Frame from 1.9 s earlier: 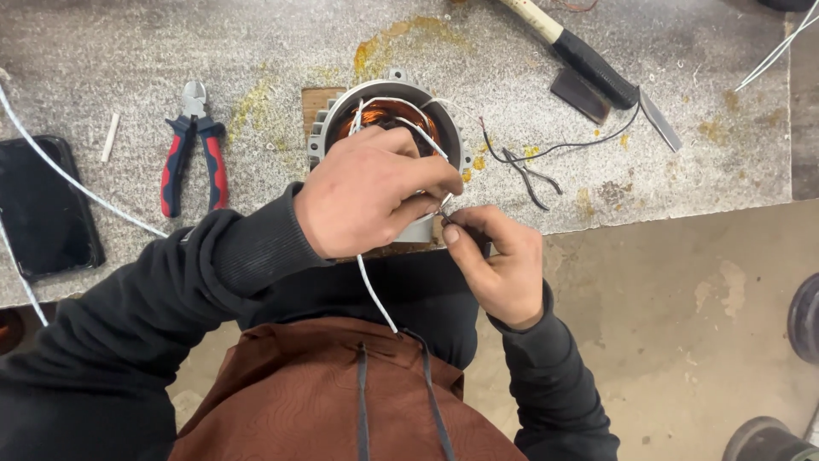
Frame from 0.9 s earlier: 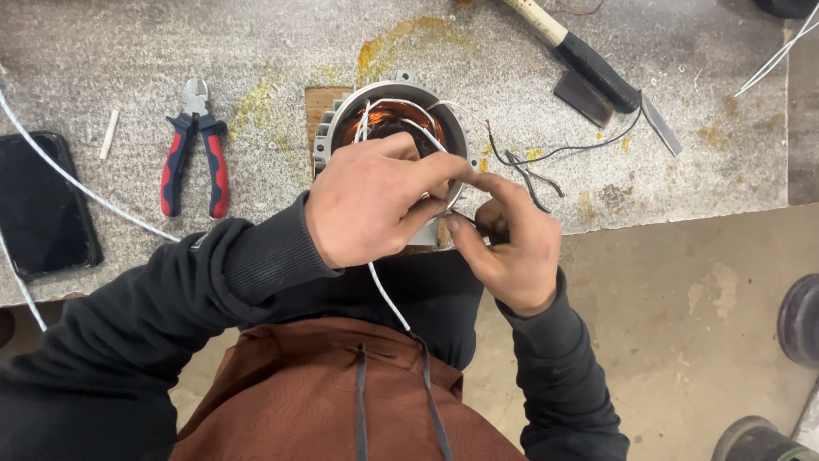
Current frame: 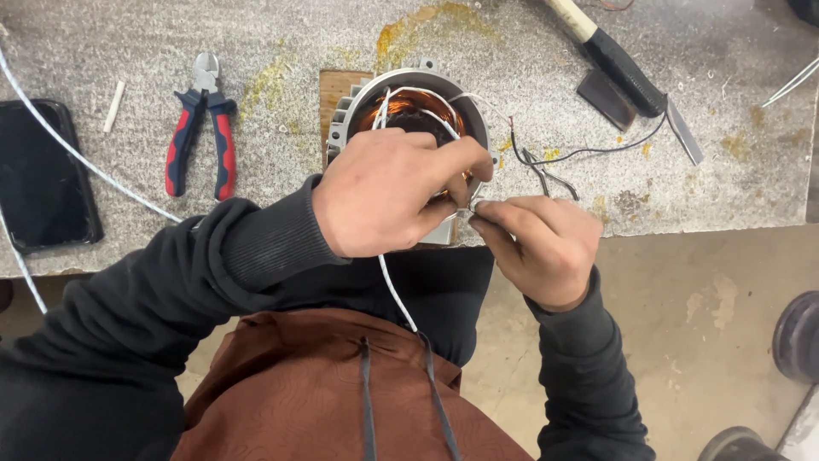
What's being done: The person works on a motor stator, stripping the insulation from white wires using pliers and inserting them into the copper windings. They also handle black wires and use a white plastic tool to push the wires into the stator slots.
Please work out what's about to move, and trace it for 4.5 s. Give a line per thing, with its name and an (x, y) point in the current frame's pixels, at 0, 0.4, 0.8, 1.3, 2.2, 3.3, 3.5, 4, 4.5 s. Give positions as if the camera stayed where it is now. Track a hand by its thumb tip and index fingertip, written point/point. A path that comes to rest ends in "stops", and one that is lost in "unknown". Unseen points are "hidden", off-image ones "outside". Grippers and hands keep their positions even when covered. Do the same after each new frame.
black lead wire: (486, 220) (494, 253) (494, 257) (478, 212) hidden hidden hidden hidden hidden
left hand: (455, 204)/(476, 176) (460, 202)/(466, 191) (454, 206)/(452, 200) (458, 202)/(452, 199) (408, 205)/(417, 188) (418, 183)/(417, 173) (430, 199)/(425, 184) (433, 208)/(422, 190) (426, 212)/(416, 192)
right hand: (477, 217)/(485, 208) (489, 204)/(497, 196) (486, 203)/(495, 196) (473, 215)/(484, 200) (482, 208)/(473, 188) (465, 191)/(448, 171) (479, 190)/(463, 172) (493, 216)/(486, 209) (475, 213)/(469, 205)

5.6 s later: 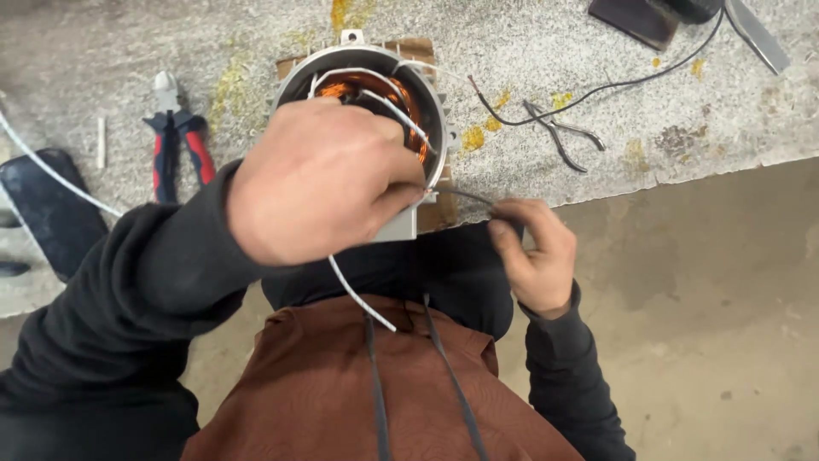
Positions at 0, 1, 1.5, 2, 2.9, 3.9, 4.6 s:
black lead wire: (476, 197) (621, 251) (420, 314) (623, 157) (519, 128) (557, 182) (538, 218)
long white insulating sleeve: (26, 149) (26, 149) (26, 149) (26, 149) (26, 149) (26, 149) outside
left hand: (416, 196)/(405, 186) (418, 194)/(411, 187) (442, 200)/(429, 186) (197, 235)/(192, 219) (233, 242)/(237, 230) (252, 243)/(242, 229) (57, 199)/(37, 189)

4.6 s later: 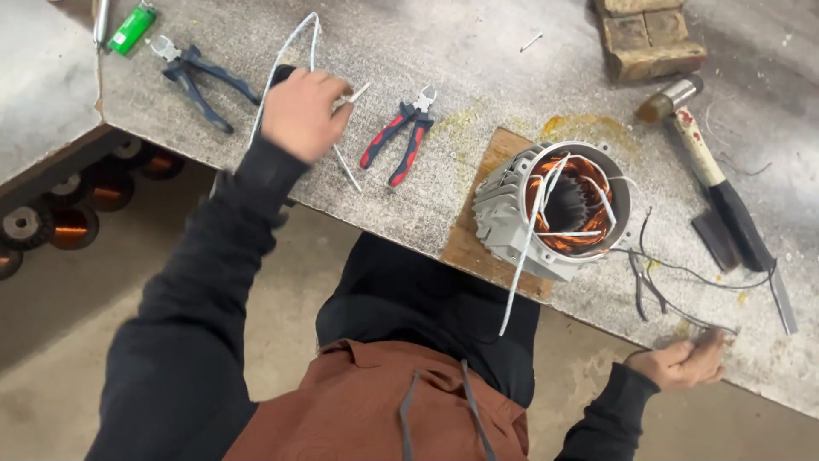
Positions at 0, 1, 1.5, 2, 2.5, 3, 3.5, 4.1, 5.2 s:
black lead wire: (655, 292) (672, 268) (672, 268) (672, 268) (672, 268) (672, 268) (672, 268) (656, 270) (568, 301)
long white insulating sleeve: (311, 18) hidden hidden (545, 350) (678, 412) (671, 348) (669, 280) (624, 289) (607, 356)

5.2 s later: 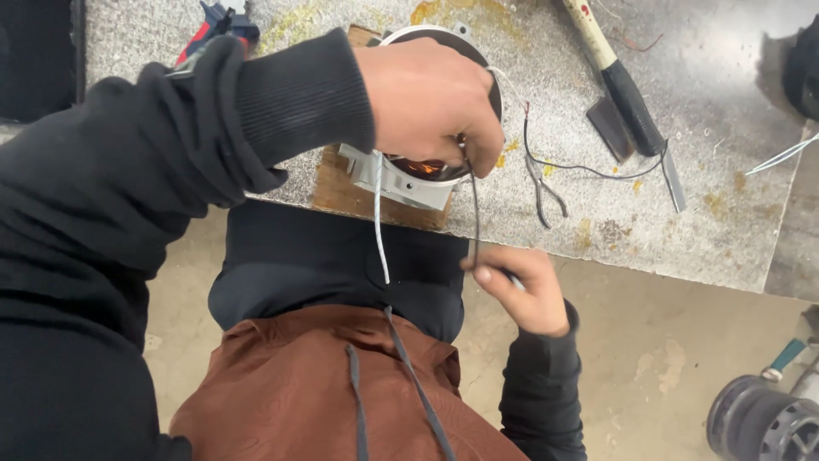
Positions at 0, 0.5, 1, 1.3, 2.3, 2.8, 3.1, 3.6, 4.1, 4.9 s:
black lead wire: (476, 224) (424, 194) (434, 177) (436, 176) (420, 203) (436, 194) (428, 195) (422, 198) (425, 201) (427, 194)
long white insulating sleeve: (514, 280) (429, 251) (512, 216) (620, 180) (682, 57) (676, 57) (676, 62) (688, 60) (690, 72) (527, 258)
left hand: (463, 159)/(482, 166) (453, 139)/(478, 133) (401, 206)/(391, 196) (405, 195)/(388, 193) (386, 188)/(389, 182) (427, 215)/(422, 176) (418, 215)/(416, 175) (424, 226)/(418, 172) (428, 222)/(424, 166) (424, 219)/(420, 168)
right hand: (478, 271)/(473, 260) (395, 241)/(402, 240) (459, 204)/(464, 186) (467, 175)/(462, 151) (506, 170)/(496, 152) (507, 167)/(495, 150) (500, 168)/(501, 144) (502, 166)/(503, 140) (515, 162)/(514, 135) (529, 266)/(523, 260)

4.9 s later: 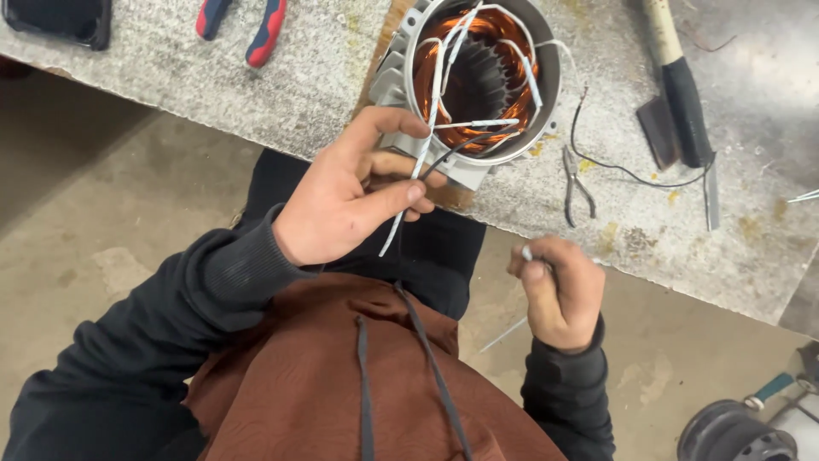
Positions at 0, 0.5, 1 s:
long white insulating sleeve: (527, 255) (533, 251) (613, 344)
right hand: (527, 265)/(523, 256) (553, 195)/(573, 172) (742, 254)/(753, 225)

